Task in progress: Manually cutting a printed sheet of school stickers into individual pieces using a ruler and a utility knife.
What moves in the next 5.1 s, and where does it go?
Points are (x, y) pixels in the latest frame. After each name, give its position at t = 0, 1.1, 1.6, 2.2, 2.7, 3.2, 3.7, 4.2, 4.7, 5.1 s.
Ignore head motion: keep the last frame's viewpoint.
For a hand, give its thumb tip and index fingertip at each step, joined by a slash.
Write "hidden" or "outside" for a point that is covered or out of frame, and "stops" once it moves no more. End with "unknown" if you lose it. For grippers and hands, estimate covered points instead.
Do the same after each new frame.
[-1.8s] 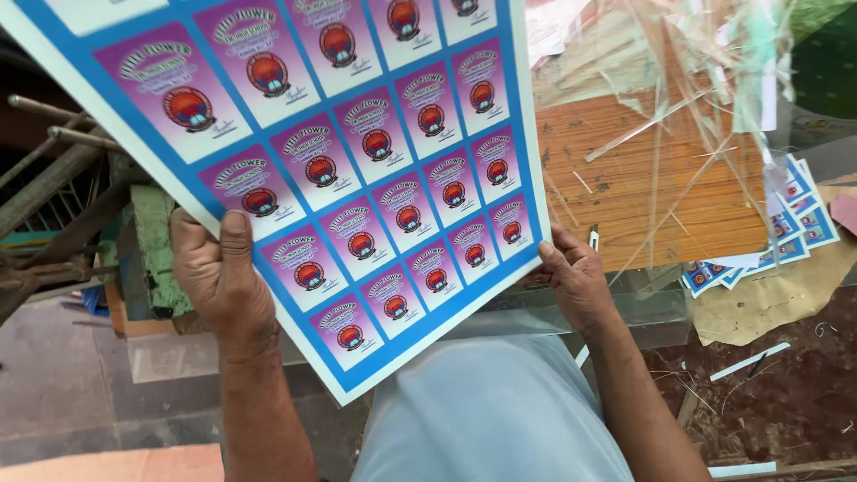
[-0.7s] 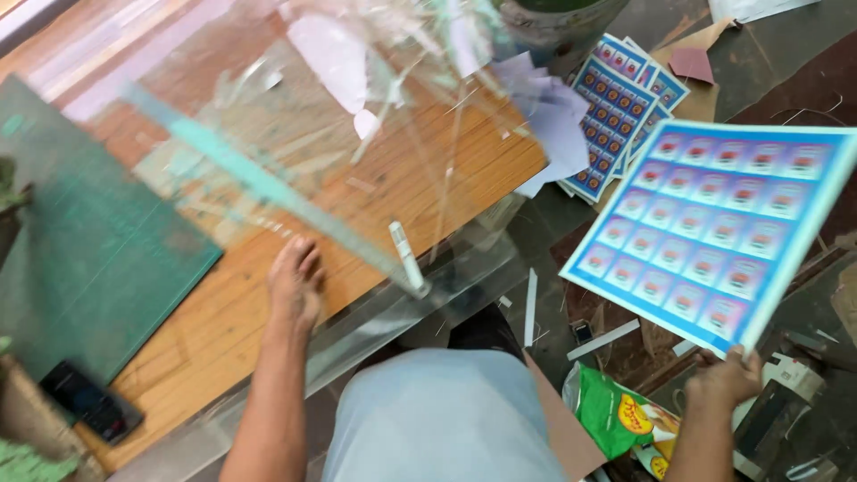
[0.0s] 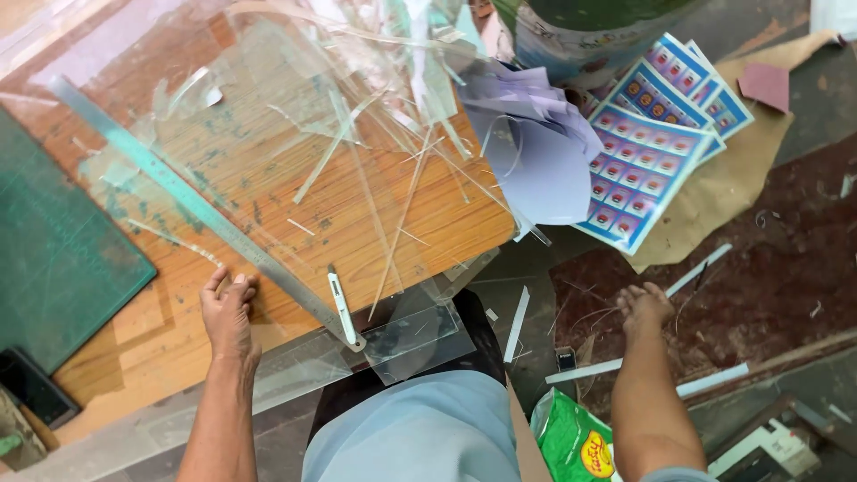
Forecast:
white utility knife: (341, 307) (303, 289) (334, 272) (247, 272) (211, 277) (299, 144) outside (351, 15) outside outside
bunch of clear plastic offcuts: (368, 74) (368, 74) (368, 74) (368, 74) (368, 74) (297, 40) outside outside outside (212, 88)
left hand: (242, 277)/(225, 270) (155, 370)/(110, 348) (140, 347)/(85, 338) (133, 323)/(72, 323) (130, 321)/(74, 318) (129, 327)/(79, 324) (127, 338)/(82, 333) (125, 337)/(80, 333) (133, 334)/(89, 327) (125, 333)/(77, 330)
right hand: (644, 293)/(649, 283) (270, 318)/(276, 299) (326, 299)/(327, 282) (222, 278)/(237, 271) (180, 290)/(204, 275) (260, 167)/(284, 177) (305, 25)/(316, 20) (319, 33)/(327, 22) (330, 32)/(338, 21) outside

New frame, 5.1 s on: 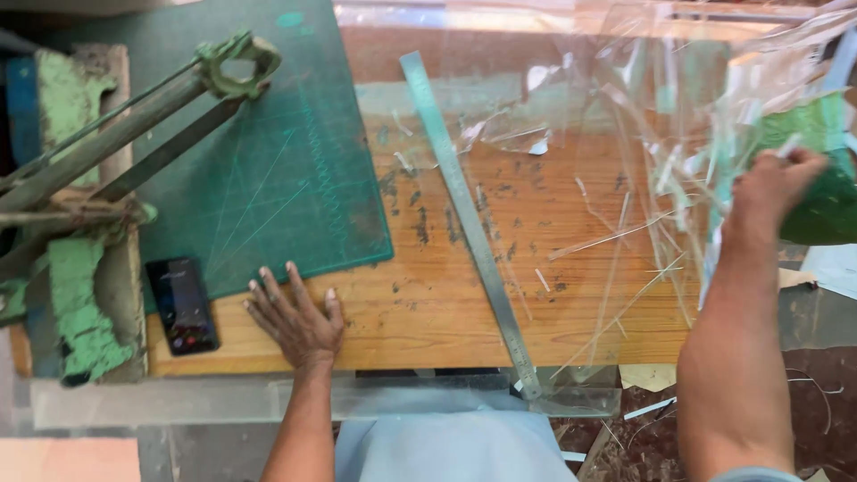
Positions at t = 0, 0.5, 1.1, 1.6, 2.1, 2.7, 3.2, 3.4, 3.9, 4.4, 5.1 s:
white utility knife: (787, 147) (490, 260) (580, 254) (503, 274) (495, 276) (506, 293) (507, 304) (510, 305) (511, 320) (531, 329) (546, 332)
long steel ruler: (469, 221) (459, 232) (551, 218) stops
long clear plastic strip: hidden hidden (455, 222) (455, 222) (455, 222) (455, 222) (455, 222) (455, 222) (455, 222) (455, 222) (426, 244)
left hand: (330, 290)/(287, 266) (320, 293)/(278, 264) (322, 293)/(279, 264) (321, 291)/(278, 263) (323, 293)/(280, 264) (320, 288)/(279, 258) (441, 296)/(461, 271) (486, 295)/(507, 281) (489, 295)/(490, 293) (486, 300)/(497, 297) (413, 256)/(420, 251)
right hand: (766, 154)/(786, 150) (459, 270)/(486, 256) (578, 263)/(587, 255) (507, 282)/(503, 267) (506, 283)/(495, 270) (523, 305)/(504, 287) (518, 321)/(506, 298) (518, 322)/(508, 300) (514, 334)/(501, 310) (526, 329)/(528, 317) (539, 328)/(542, 312)

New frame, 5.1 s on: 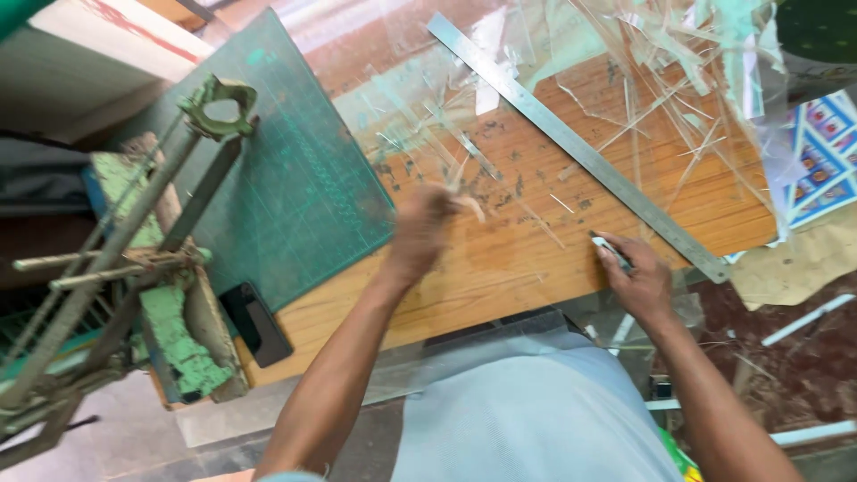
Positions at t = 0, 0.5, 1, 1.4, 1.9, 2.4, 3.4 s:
white utility knife: (612, 253) (509, 246) (629, 127) (724, 10) (615, 46) (487, 128) (581, 123)
long steel ruler: (576, 147) (576, 147) (576, 147) (576, 147) (576, 147) (576, 147) (563, 114)
bunch of clear plastic offcuts: (683, 60) (683, 60) (683, 60) (696, 7) (683, 13) stops
long clear plastic strip: (458, 198) (443, 226) (511, 129) (684, 45) hidden hidden hidden
left hand: (438, 208)/(441, 201) (360, 238)/(350, 233) (467, 117)/(455, 106) (472, 142)/(441, 102) (480, 140)/(440, 93) (466, 124)/(446, 91) (470, 191)/(460, 151)
right hand: (602, 250)/(603, 234) (461, 293)/(484, 196) (599, 130)/(596, 128) (694, 31)/(728, 18) (620, 62)/(634, 22) (496, 132)/(488, 123) (567, 128)/(572, 118)

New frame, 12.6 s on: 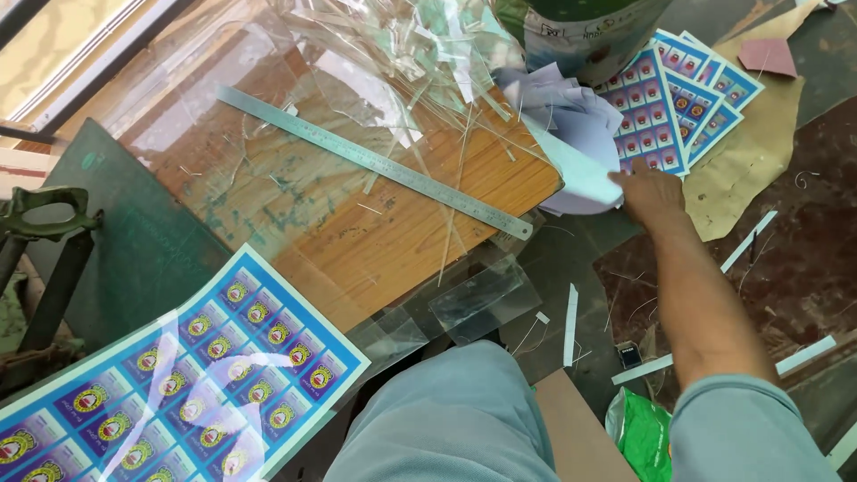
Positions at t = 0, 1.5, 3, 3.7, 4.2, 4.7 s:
white utility knife: hidden (379, 298) (393, 254) (383, 255) (376, 255) (274, 119)
purple sticker sheet with yellow emblems: (167, 395) (215, 401) hidden hidden hidden (179, 401)
white paper sheet: (576, 167) (564, 218) stops
left hand: (67, 468)/(72, 450) outside unknown
right hand: (632, 193)/(610, 173) (366, 313)/(372, 291) (362, 271)/(371, 252) (375, 267)/(375, 266) (365, 274)/(366, 271) (248, 155)/(255, 153)

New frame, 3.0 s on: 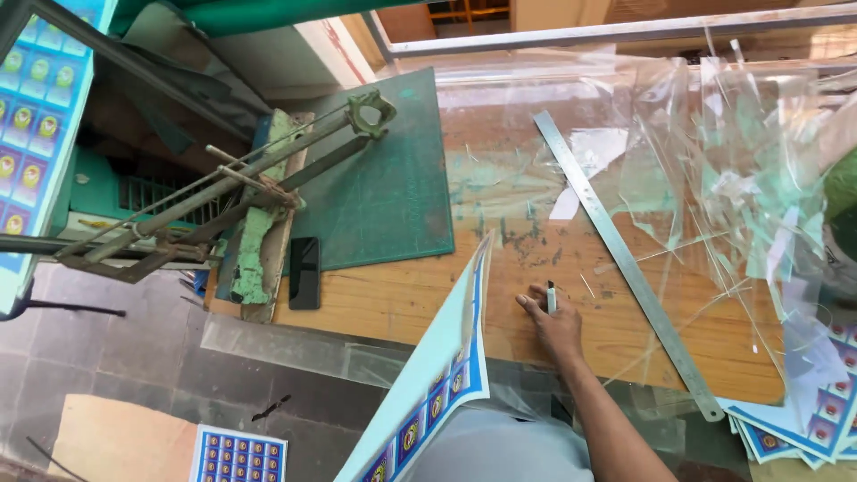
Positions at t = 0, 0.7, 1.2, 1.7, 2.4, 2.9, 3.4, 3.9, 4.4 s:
white utility knife: (550, 299) (537, 293) (529, 289) (583, 150) (549, 192) (568, 212) (593, 293) (424, 328) (405, 343)
purple sticker sheet with yellow emblems: hidden hidden hidden (355, 289) (413, 275) (410, 284) (409, 280) (400, 287) (398, 295)
right hand: (518, 294)/(530, 284) (518, 296)/(516, 295) (510, 297)/(510, 295) (540, 162)/(543, 163) (529, 206)/(551, 202) (535, 228)/(571, 226) (558, 303)/(598, 308) (417, 339)/(417, 298) (397, 359)/(402, 312)

